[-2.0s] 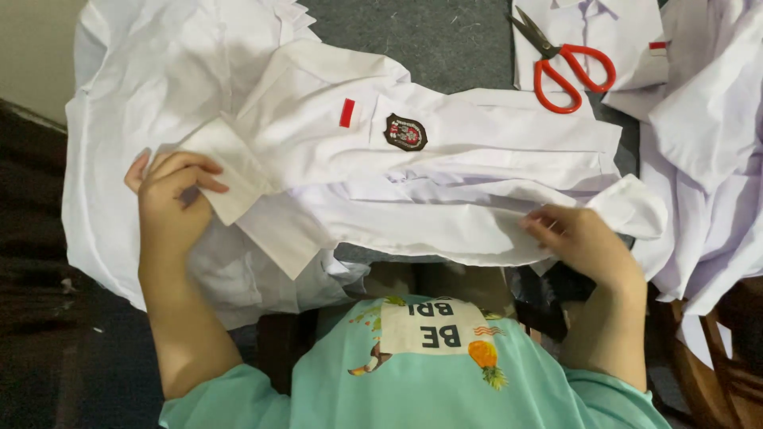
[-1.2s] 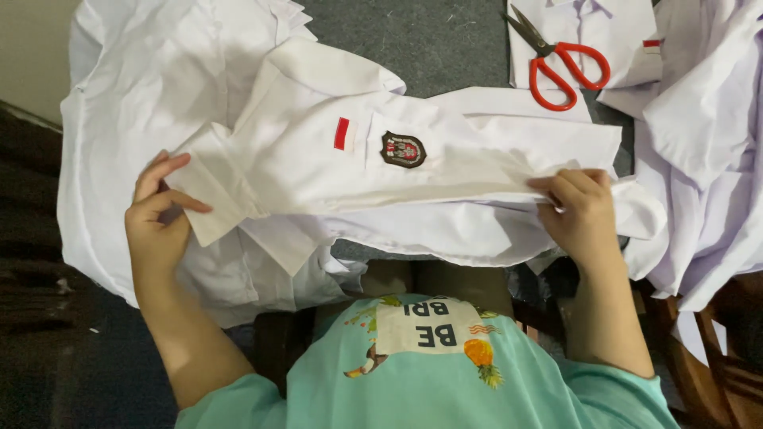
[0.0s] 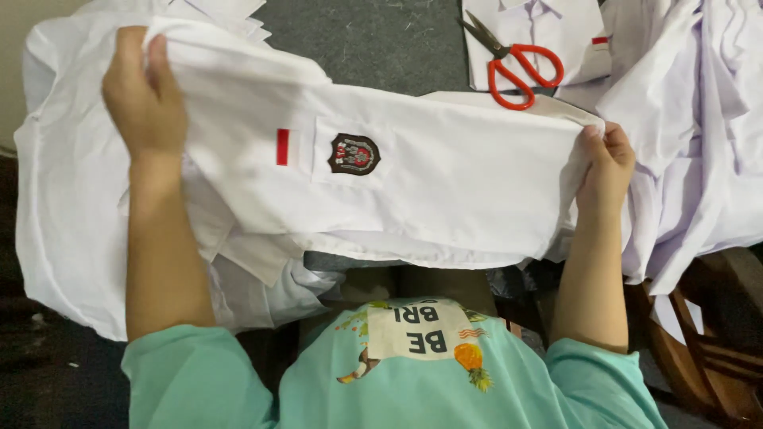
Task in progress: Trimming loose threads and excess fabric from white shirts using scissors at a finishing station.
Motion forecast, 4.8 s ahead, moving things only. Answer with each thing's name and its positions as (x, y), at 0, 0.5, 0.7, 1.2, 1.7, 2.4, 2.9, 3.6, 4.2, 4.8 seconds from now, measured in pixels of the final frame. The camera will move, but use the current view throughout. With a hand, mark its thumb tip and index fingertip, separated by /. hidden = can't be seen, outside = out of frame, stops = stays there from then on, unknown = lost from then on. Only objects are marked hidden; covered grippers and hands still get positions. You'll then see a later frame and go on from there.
white shirt with crest badge: (370, 161) (363, 178) (363, 182) (372, 181) (367, 182) stops
red-handled scissors: (509, 58) (509, 58) (509, 58) (509, 58) (509, 58) (521, 48) (564, 88) (484, 196) stops
left hand: (153, 40)/(155, 44) (224, 139)/(192, 89) (417, 149)/(419, 128) (480, 124)/(481, 117) (468, 108)/(472, 101) (449, 101)/(459, 106) (444, 106)/(455, 104) stops
right hand: (591, 128)/(593, 137) (548, 145)/(565, 124) (524, 143)/(528, 122) (494, 121)/(494, 114) (478, 86)/(481, 86) (511, 66)/(534, 48) (610, 96)/(521, 109) (528, 178)/(463, 220) (516, 174)/(467, 217) (508, 177)/(468, 221)

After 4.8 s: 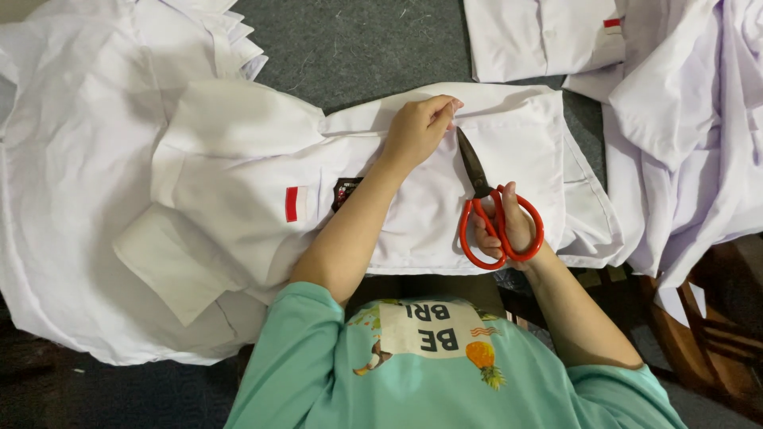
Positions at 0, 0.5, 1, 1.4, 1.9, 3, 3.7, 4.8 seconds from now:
red-handled scissors: (488, 199) (498, 202) (515, 187) (529, 122) (523, 34) (559, 30) (558, 29) (559, 38)
left hand: (453, 107)/(461, 105) (447, 101)/(455, 100) (437, 86)/(449, 94) (410, 59)/(415, 66) outside/(380, 13) (335, 32)/(326, 40) (385, 1)/(381, 4) (372, 146)/(367, 115)
right hand: (519, 181)/(476, 227) (549, 190)/(484, 232) (540, 186)/(506, 218) (522, 125)/(520, 159) (499, 53)/(525, 70) (532, 43)/(551, 60) (527, 50)/(548, 58) (538, 64)/(567, 38)

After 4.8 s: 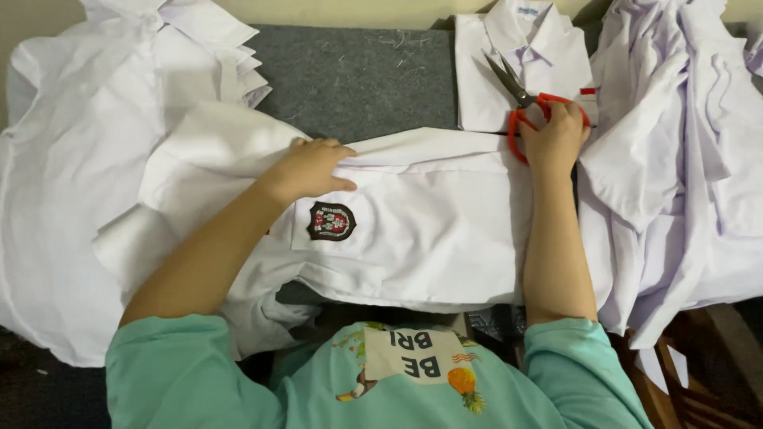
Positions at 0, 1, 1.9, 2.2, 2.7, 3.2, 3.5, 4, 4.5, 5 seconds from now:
white shirt with crest badge: (343, 217) (343, 220) (337, 207) (337, 199) (345, 205) (349, 203) (350, 205) (354, 207) (353, 206) (359, 204)
red-handled scissors: (531, 107) (541, 127) stops
left hand: (354, 184)/(354, 155) (297, 180)/(289, 175) (307, 170)/(265, 138) (296, 137)/(285, 113) (339, 197)/(311, 162) (333, 215)/(313, 172) (408, 267)/(416, 239) (377, 226)/(389, 221) (361, 221)/(371, 222) (327, 257)/(342, 241)
right hand: (519, 125)/(545, 106) (514, 217)/(550, 203) (556, 136)/(553, 138) (539, 108)/(552, 100) (438, 216)/(436, 189) (531, 229)/(529, 224) (492, 264)/(486, 245) (528, 215)/(535, 206) (522, 199)/(529, 191) (575, 200)/(568, 195)

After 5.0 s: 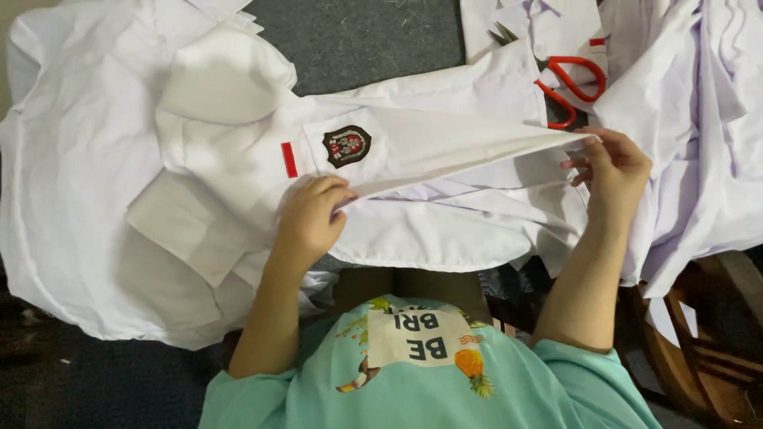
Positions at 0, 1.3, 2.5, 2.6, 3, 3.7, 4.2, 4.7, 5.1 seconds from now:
white shirt with crest badge: (367, 161) (371, 168) (359, 151) (359, 152) (364, 131) (381, 147) (367, 144) (354, 135) (366, 145)
left hand: (339, 213)/(353, 197) (219, 233)/(221, 223) (63, 88)/(93, 44) (81, 75)/(112, 26) (170, 57)/(132, 14) (269, 211)/(244, 150) (277, 220)/(266, 177) (211, 198)/(217, 195) (178, 171)/(149, 186)
right hand: (588, 139)/(581, 134) (555, 184)/(569, 181) (651, 98)/(666, 81) (636, 107)/(629, 79) (607, 59)/(605, 39) (526, 156)/(541, 112) (495, 256)/(495, 244) (576, 198)/(567, 188) (582, 143)/(570, 138)

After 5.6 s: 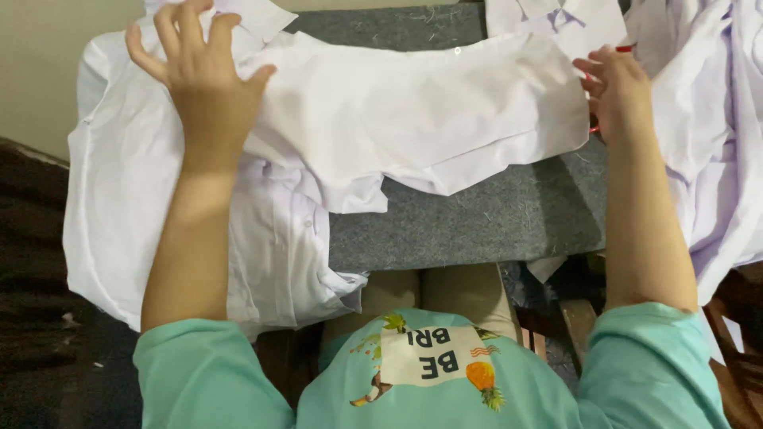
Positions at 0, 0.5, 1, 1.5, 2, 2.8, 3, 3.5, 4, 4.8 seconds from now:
white shirt with crest badge: (376, 119) (373, 113) (372, 125) (378, 143) stops
left hand: (280, 72)/(237, 29) (327, 193)/(308, 210) (230, 184)/(215, 208) (279, 201)/(261, 202) (277, 224)/(258, 218) (245, 216)/(245, 216) (243, 220)/(233, 209) (261, 223)/(226, 208) (256, 218)/(236, 209) (252, 219)/(243, 209)
right hand: (604, 50)/(588, 58) (572, 124)/(575, 134) (572, 161)/(574, 155) (505, 193)/(503, 166) (542, 175)/(568, 142) (543, 181)/(552, 158) (580, 174)/(603, 165) (582, 179)/(595, 157) (558, 163)/(561, 147) (604, 157)/(602, 162)

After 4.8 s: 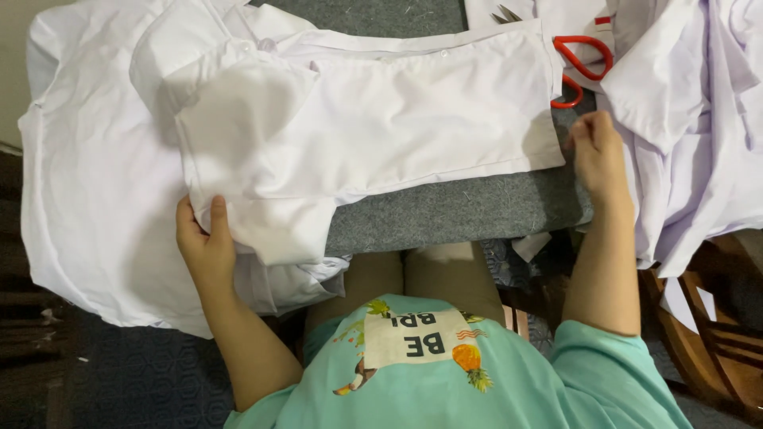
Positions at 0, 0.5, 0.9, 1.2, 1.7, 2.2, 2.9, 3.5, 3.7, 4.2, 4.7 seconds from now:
white shirt with crest badge: (348, 122) (350, 127) (364, 135) (381, 154) (375, 168) (387, 178) (398, 162) (406, 160) stops
left hand: (216, 198)/(206, 189) (235, 202)/(208, 192) (224, 213)/(225, 209) (264, 240)/(254, 234) (218, 221)/(217, 227) (215, 221)/(214, 216) (358, 141)/(358, 105) (347, 121)/(353, 100) (347, 120)/(352, 111) (365, 118)/(364, 113) (368, 111)/(367, 107)
right hand: (580, 126)/(579, 131) (559, 151)/(565, 150) (610, 132)/(624, 138) (598, 157)/(598, 163) (635, 166)/(637, 173) (564, 148)/(570, 138) (405, 148)/(410, 144) (378, 128)/(372, 100) (384, 126)/(379, 102) (375, 115)/(377, 115) (377, 107)/(377, 103)

